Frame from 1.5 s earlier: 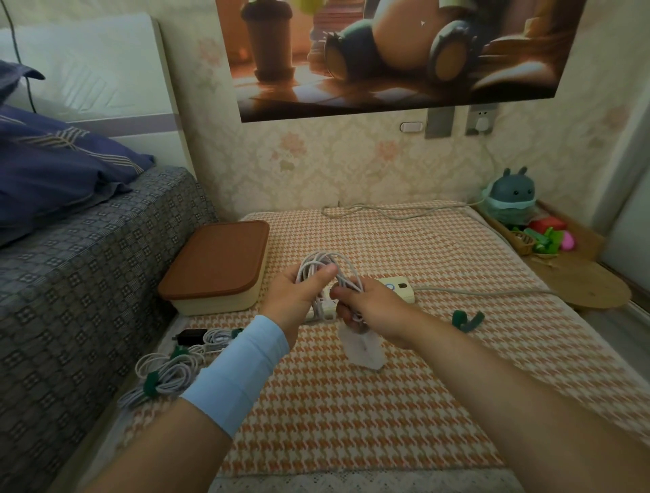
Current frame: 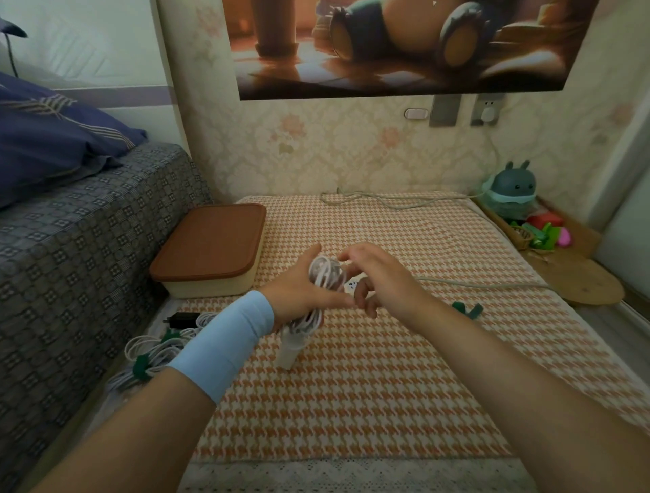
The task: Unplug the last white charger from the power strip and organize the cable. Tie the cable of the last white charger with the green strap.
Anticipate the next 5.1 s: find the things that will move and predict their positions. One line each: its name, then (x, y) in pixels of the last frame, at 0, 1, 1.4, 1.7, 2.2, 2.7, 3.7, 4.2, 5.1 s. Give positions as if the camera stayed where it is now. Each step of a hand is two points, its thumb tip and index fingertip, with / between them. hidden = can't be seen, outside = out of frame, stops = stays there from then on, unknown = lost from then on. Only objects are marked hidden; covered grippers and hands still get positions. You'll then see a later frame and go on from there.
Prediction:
white GaN charger with cable: (300, 330) (327, 359) (325, 359) (375, 319) (346, 362) (336, 341) (334, 355) (337, 351) (394, 296)
green cable strap: (467, 310) (467, 310) (467, 310) (467, 310) (457, 310) (449, 309) (364, 281) (366, 277) (378, 297)
left hand: (355, 301)/(326, 247) (373, 339)/(363, 341) (374, 342)/(365, 342) (373, 332)/(371, 304) (386, 329)/(367, 338) (368, 299)/(362, 321) (382, 297)/(379, 309) (371, 268)/(380, 306) (370, 278)/(360, 311)
right hand: (350, 250)/(339, 261) (369, 273)/(363, 272) (363, 288)/(385, 316) (378, 283)/(395, 317) (437, 259)/(452, 285) (432, 318)/(439, 312) (369, 279)/(377, 280) (363, 276)/(394, 269) (387, 299)/(383, 312)

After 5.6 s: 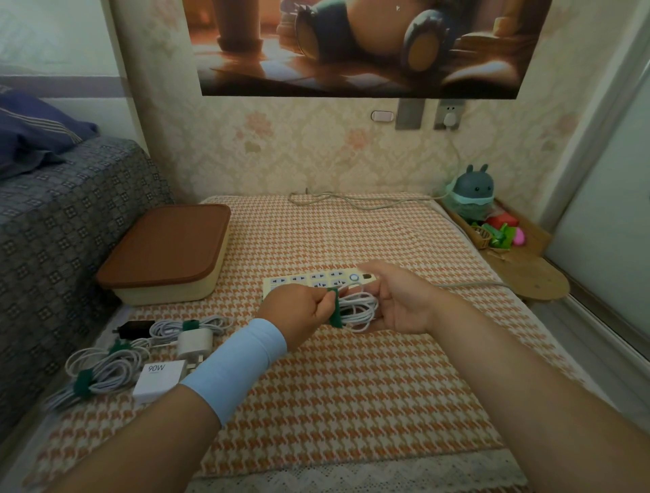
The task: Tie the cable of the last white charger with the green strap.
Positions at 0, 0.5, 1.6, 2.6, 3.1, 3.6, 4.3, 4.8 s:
white GaN charger with cable: (353, 309) (355, 315) (291, 361) (297, 347) (298, 348) (300, 348) (294, 343) (260, 346)
green cable strap: (335, 309) (337, 316) (323, 299) (328, 289) (338, 299) (338, 297) (305, 281) (246, 285)
left hand: (332, 290)/(317, 319) (334, 299)/(330, 304) (312, 279)/(318, 290) (313, 275)/(316, 283) (331, 287)/(333, 295) (336, 291)/(336, 298) (302, 280)/(302, 281) (233, 287)/(236, 284)
right hand: (356, 276)/(341, 305) (340, 295)/(341, 299) (332, 280)/(325, 277) (324, 301)/(334, 270) (329, 301)/(347, 298) (328, 299)/(326, 267) (314, 273)/(319, 263) (245, 346)/(254, 304)

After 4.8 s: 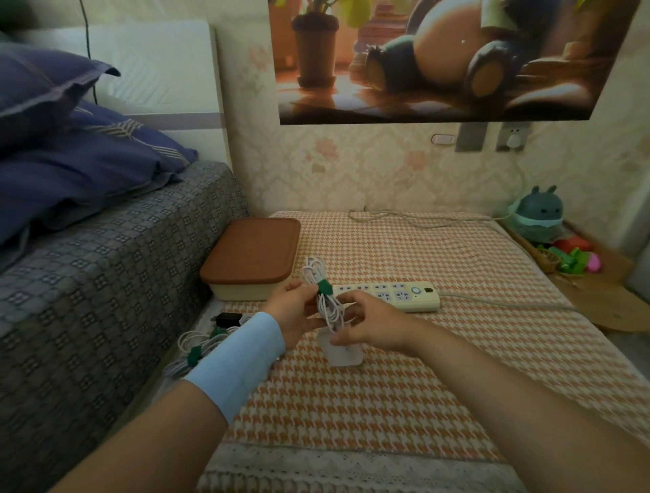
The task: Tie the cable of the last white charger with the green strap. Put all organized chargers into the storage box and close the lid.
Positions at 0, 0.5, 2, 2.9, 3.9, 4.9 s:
white GaN charger with cable: (338, 341) (334, 375) (309, 377) stops
green cable strap: (325, 288) (307, 323) (317, 329) (317, 329) (317, 329) (322, 328)
brown box lid: (254, 249) (254, 249) (262, 250) (271, 249) (383, 251) (375, 268)
left hand: (315, 288)/(315, 286) (291, 326)/(281, 316) (234, 282)/(227, 271) (227, 265)/(232, 255) (331, 277)/(323, 254) (305, 344)/(317, 335)
right hand: (327, 338)/(331, 304) (329, 337)/(326, 348) (300, 287)/(292, 279) (247, 274)/(252, 252) (371, 267)/(352, 252) (317, 341)/(332, 346)

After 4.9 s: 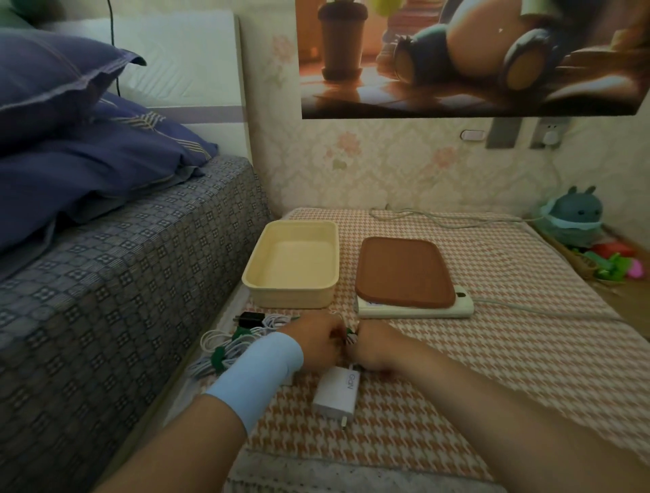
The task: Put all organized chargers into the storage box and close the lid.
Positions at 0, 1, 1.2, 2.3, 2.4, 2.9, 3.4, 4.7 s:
white GaN charger with cable: (339, 385) (360, 395) (360, 400) (299, 269) (302, 276) (286, 285) stops
green cable strap: (350, 332) (364, 337) (363, 339) (310, 256) (311, 264) (311, 271) stops
black charger with white cable: (260, 320) (260, 320) (260, 320) (260, 320) (260, 320) (260, 320) (280, 327) (274, 260)
left hand: (334, 349)/(345, 339) (373, 365)/(356, 356) (383, 389)/(360, 374) (301, 282)/(302, 262) (303, 286)/(304, 271) (290, 270)/(297, 268) (278, 333)/(288, 316) (281, 250)/(283, 243)
right hand: (346, 346)/(362, 352) (354, 382)/(372, 353) (377, 370)/(378, 359) (315, 257)/(318, 253) (320, 266)/(321, 266) (322, 264)/(311, 261) (311, 349)/(295, 317) (276, 246)/(281, 246)

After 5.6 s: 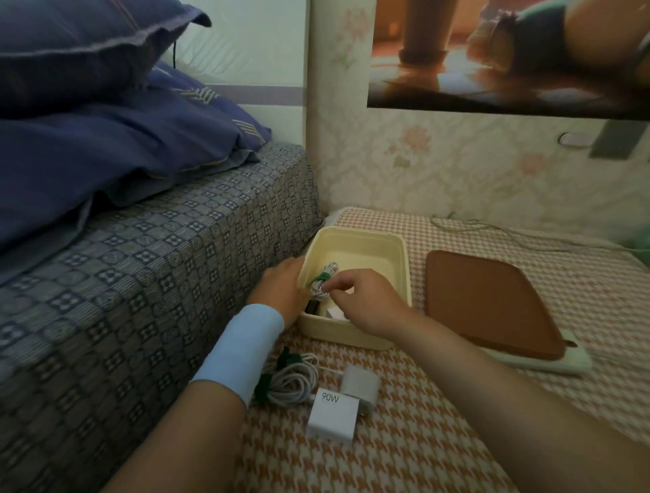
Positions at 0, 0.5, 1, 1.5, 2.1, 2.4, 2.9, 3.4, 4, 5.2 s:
small white charger with cable: (360, 386) (355, 388) (379, 349) (387, 255) (371, 263) (371, 264) (376, 260) stops
white 90W charger with cable: (330, 414) (330, 414) (330, 414) (330, 414) (330, 414) (330, 414) (330, 414) (333, 407) (374, 261) (356, 269)
left hand: (306, 283)/(308, 258) (310, 377)/(319, 365) (330, 372)/(340, 338) (353, 267)/(341, 254) (341, 272)/(353, 264) (361, 290)/(357, 266) (324, 288)/(336, 280) (283, 413)/(295, 373) (336, 267)/(329, 242) (342, 263)/(340, 251)
right hand: (334, 289)/(319, 288) (351, 407)/(331, 386) (379, 368)/(362, 323) (395, 263)/(380, 238) (373, 257)/(365, 249) (380, 265)/(361, 246) (357, 318)/(338, 313) (339, 436)/(343, 398) (378, 275)/(377, 242) (365, 251)/(352, 241)

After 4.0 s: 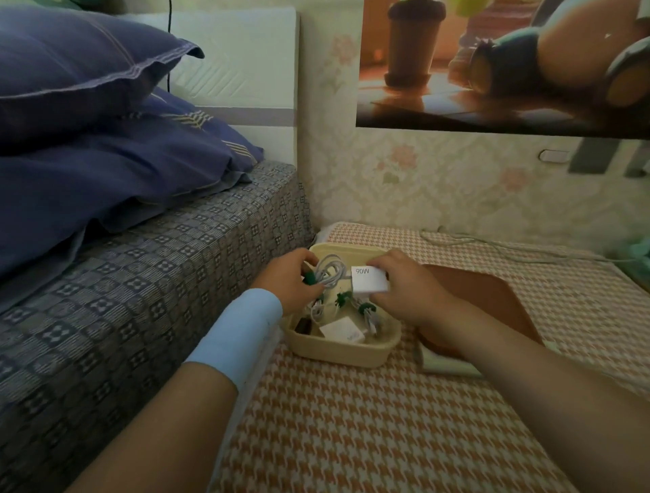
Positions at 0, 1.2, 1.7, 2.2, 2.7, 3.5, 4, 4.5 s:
brown box lid: (481, 305) (481, 305) (481, 305) (481, 305) (481, 305) (465, 296) (371, 277) (344, 288)
white 90W charger with cable: (364, 278) (348, 285) (343, 280) (347, 281) (350, 278) (350, 278) hidden hidden
left hand: (326, 285)/(320, 261) (333, 280)/(332, 268) (323, 298)/(324, 284) (334, 291)/(339, 282) (459, 315)/(458, 299) (445, 298)/(432, 284) (331, 287)/(342, 278) (291, 317)/(297, 297)
right hand: (368, 292)/(366, 260) (356, 268)/(343, 257) (352, 305)/(347, 282) (357, 303)/(349, 280) (465, 337)/(463, 311) (489, 338)/(518, 311) (400, 321)/(403, 296) (365, 345)/(366, 320)

